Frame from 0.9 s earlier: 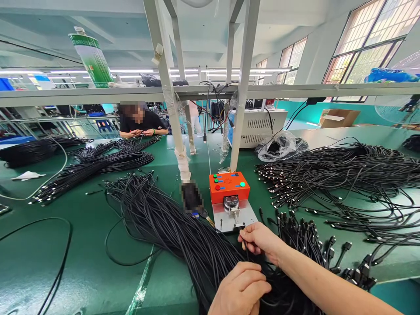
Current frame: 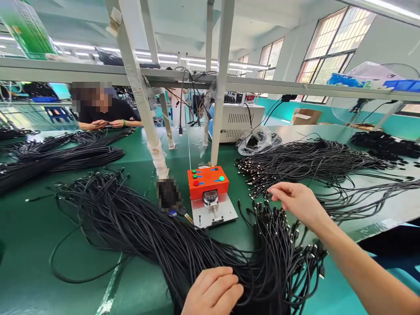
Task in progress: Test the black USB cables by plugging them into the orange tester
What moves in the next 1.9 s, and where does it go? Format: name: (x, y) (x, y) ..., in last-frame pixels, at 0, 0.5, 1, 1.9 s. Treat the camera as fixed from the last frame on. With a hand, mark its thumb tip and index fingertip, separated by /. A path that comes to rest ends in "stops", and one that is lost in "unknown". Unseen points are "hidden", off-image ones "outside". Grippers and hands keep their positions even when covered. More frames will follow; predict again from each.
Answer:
black USB cable: hidden (257, 213) (262, 202) (227, 236)
left hand: (238, 300)/(244, 290) (233, 304)/(243, 297) (222, 300)/(233, 292) unknown
right hand: (266, 195)/(263, 199) (259, 217)/(263, 218) (260, 198)/(261, 200) (219, 229)/(220, 238)

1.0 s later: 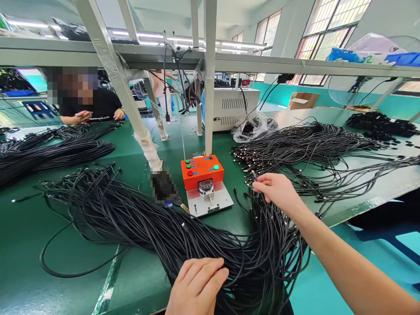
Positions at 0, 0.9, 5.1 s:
black USB cable: (257, 188) (223, 223) hidden
bundle of black USB cables: (172, 234) (172, 234) (150, 237)
right hand: (255, 184)/(256, 186) (215, 216)/(216, 225) unknown

